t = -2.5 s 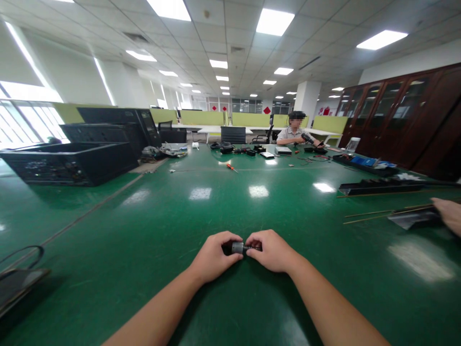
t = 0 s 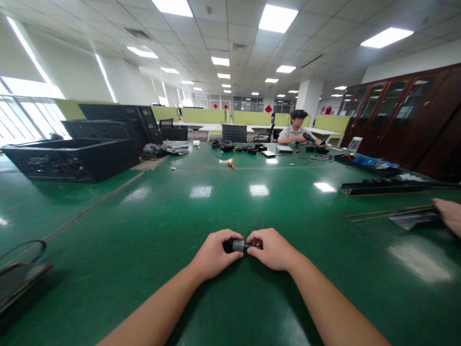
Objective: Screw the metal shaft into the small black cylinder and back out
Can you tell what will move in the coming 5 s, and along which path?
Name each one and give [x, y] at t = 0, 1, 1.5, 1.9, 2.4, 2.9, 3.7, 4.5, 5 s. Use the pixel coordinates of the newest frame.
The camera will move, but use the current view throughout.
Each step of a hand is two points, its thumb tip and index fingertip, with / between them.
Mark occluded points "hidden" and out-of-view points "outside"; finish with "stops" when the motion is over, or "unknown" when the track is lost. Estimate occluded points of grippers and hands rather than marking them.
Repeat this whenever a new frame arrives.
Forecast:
small black cylinder: [246, 247] [248, 246] [248, 246] [249, 244] [252, 243] [252, 243] [253, 242] stops
right hand: [250, 251]/[245, 248] [252, 249]/[249, 247] [252, 250]/[251, 246] [253, 251]/[253, 247] [254, 248]/[253, 245] [255, 248]/[253, 245] stops

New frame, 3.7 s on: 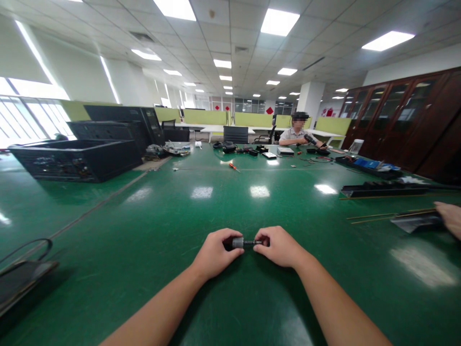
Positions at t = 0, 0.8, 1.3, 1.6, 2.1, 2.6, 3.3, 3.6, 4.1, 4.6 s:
metal shaft with gray cylindrical base: [240, 243] [239, 242] [239, 242] [239, 242] [237, 238] [225, 223] [129, 272] [110, 298] stops
small black cylinder: [254, 243] [256, 242] [257, 242] [259, 241] [260, 239] [260, 238] [257, 234] [244, 253] [253, 253] hidden
left hand: [241, 251]/[244, 239] [241, 250]/[243, 238] [241, 249]/[243, 238] [241, 249]/[243, 237] [239, 246]/[240, 235] [230, 227]/[227, 216] [138, 280]/[138, 264] [148, 283]/[143, 252] [254, 257]/[256, 252] unknown
right hand: [257, 248]/[256, 246] [258, 248]/[257, 245] [259, 247]/[258, 245] [260, 246]/[259, 245] [260, 244]/[260, 243] [260, 243]/[260, 241] [257, 239]/[254, 237] [249, 262]/[241, 256] [255, 265]/[249, 263] [252, 263]/[242, 253]

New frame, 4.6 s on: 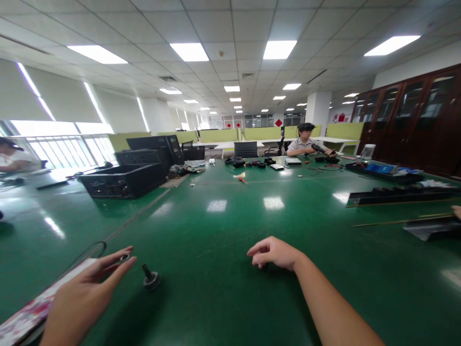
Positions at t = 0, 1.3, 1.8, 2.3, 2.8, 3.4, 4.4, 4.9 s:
smartphone: [47, 301] [47, 301] [47, 301] hidden hidden [68, 254] [67, 257] [58, 294]

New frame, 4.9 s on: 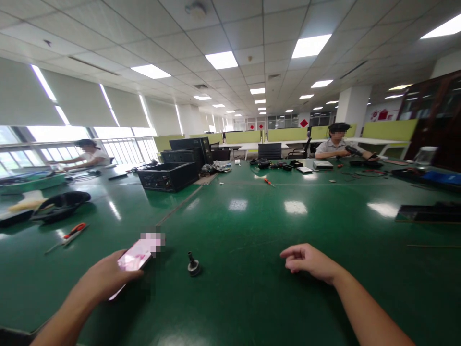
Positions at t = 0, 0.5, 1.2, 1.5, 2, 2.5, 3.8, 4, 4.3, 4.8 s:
metal shaft with gray cylindrical base: [193, 266] [193, 266] [253, 240] [264, 248] [266, 250] [267, 252] [266, 250] stops
smartphone: [135, 258] [135, 257] [153, 246] stops
left hand: [136, 263]/[129, 252] [147, 257]/[132, 238] [256, 245]/[257, 233] [269, 255]/[271, 244] [270, 259]/[273, 243] [272, 259]/[275, 249] [270, 258]/[273, 247] stops
right hand: [288, 267]/[280, 257] [287, 267]/[280, 257] [286, 261]/[279, 245] [283, 263]/[277, 243] [279, 258]/[275, 249] [277, 257]/[275, 257] [280, 255]/[278, 255] stops

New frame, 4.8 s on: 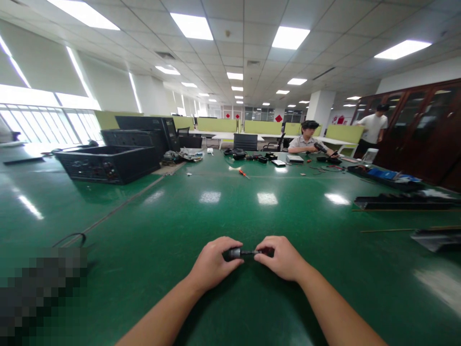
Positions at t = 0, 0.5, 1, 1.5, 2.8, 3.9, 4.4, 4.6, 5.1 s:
metal shaft with gray cylindrical base: [236, 253] [236, 251] [234, 251] [226, 239] hidden [114, 304] [114, 304] [118, 303] [152, 261]
small black cylinder: [254, 253] [257, 251] [258, 250] [264, 243] [262, 255] hidden [99, 281] [109, 292] [177, 272]
left hand: [241, 261]/[244, 248] [240, 260]/[243, 248] [239, 259]/[242, 246] [232, 244]/[233, 229] [170, 284]/[170, 256] unknown
right hand: [256, 257]/[255, 256] [258, 255]/[256, 254] [258, 254]/[257, 253] [265, 245]/[263, 246] [266, 256]/[259, 257] [264, 255]/[256, 251] [264, 257]/[254, 251] stops

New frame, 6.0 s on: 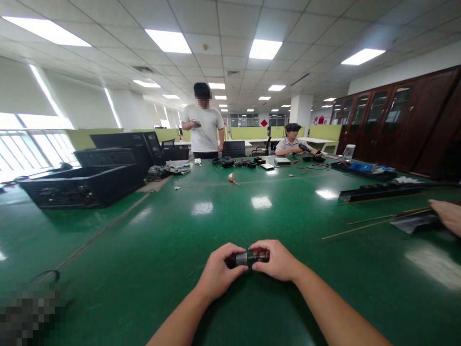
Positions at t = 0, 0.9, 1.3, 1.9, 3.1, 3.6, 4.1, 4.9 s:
right hand: [253, 268]/[247, 254] [253, 264]/[250, 262] [254, 263]/[251, 262] [254, 263]/[251, 261] [256, 264]/[253, 261] stops

